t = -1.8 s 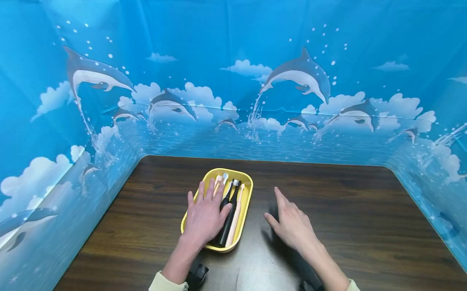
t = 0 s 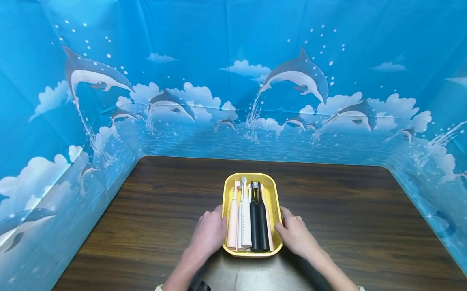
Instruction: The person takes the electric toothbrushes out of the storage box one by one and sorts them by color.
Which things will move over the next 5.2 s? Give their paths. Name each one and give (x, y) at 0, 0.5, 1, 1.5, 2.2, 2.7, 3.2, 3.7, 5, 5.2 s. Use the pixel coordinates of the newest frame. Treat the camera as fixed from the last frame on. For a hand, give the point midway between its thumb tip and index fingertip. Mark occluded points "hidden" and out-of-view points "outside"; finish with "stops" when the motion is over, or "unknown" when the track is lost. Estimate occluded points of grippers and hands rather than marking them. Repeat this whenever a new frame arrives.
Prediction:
black electric toothbrush: (262, 219) (263, 221) (263, 221) (260, 219) (261, 216) (265, 213) (289, 182) (300, 179) (295, 177) (296, 178)
left hand: (219, 217) (233, 215) stops
right hand: (272, 216) (266, 191) (253, 191) (247, 195) (248, 196) (255, 208) (279, 181) (291, 176) stops

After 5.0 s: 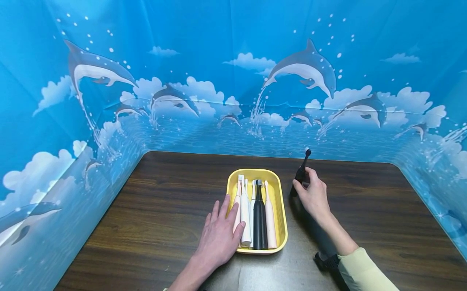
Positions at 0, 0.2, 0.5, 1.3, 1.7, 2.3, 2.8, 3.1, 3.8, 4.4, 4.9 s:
white electric toothbrush: (244, 212) (244, 212) (244, 212) (244, 212) (244, 212) (245, 212) (245, 212) (246, 212) (250, 208) (275, 193) (316, 182)
right hand: (293, 175) (293, 174) (304, 165) (274, 171) (254, 183) (238, 190) (235, 191) (236, 193) (241, 208) (266, 195) (305, 184)

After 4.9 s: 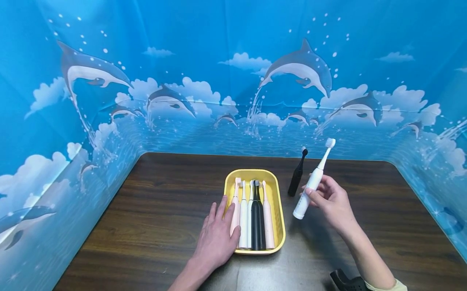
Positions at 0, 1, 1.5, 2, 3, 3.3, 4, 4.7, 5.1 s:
white electric toothbrush: (313, 182) (348, 177) stops
pink electric toothbrush: (268, 217) (268, 217) (268, 217) (268, 217) (268, 217) (268, 217) (268, 217) (268, 229) (265, 220)
right hand: (302, 183) (341, 179) (344, 180) (344, 181) (360, 165) (323, 170) (256, 188) (250, 192) (251, 194)

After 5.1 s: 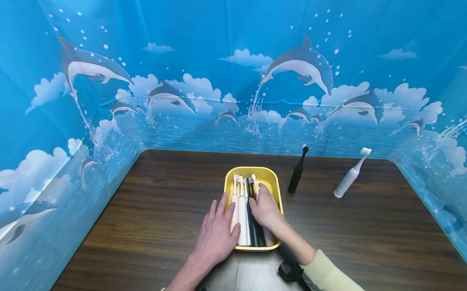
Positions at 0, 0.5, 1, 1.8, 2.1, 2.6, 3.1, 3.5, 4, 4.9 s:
pink electric toothbrush: (265, 217) (258, 208) (260, 209) (266, 208) (272, 202) (287, 192) (321, 190) (336, 205) (342, 213) (339, 214)
right hand: (251, 191) (244, 198) (246, 206) (254, 209) (261, 203) (276, 192) (310, 189) (324, 204) (332, 213) (328, 211)

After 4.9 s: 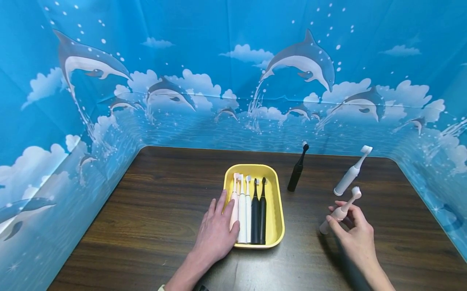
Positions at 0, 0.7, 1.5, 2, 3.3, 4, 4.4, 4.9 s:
black electric toothbrush: (263, 212) (263, 212) (263, 212) (263, 212) (253, 206) (257, 202) (261, 201) (264, 205)
right hand: (327, 210) (386, 210) (276, 202) (253, 195) (246, 202) (250, 198) (253, 198) (255, 203)

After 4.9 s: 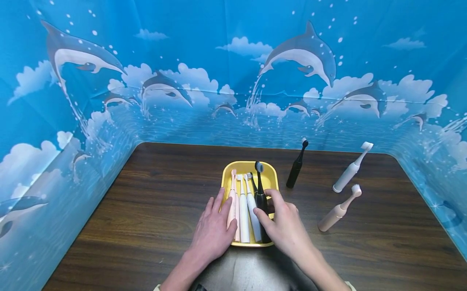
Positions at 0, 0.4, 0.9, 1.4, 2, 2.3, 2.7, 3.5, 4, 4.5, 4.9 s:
black electric toothbrush: (262, 204) (269, 202) (293, 188) (306, 177) (304, 178) (303, 177) (301, 175) stops
right hand: (253, 202) (260, 200) (283, 187) (298, 173) (298, 174) (298, 173) (295, 172) (294, 171) (302, 164) (278, 176) (253, 184)

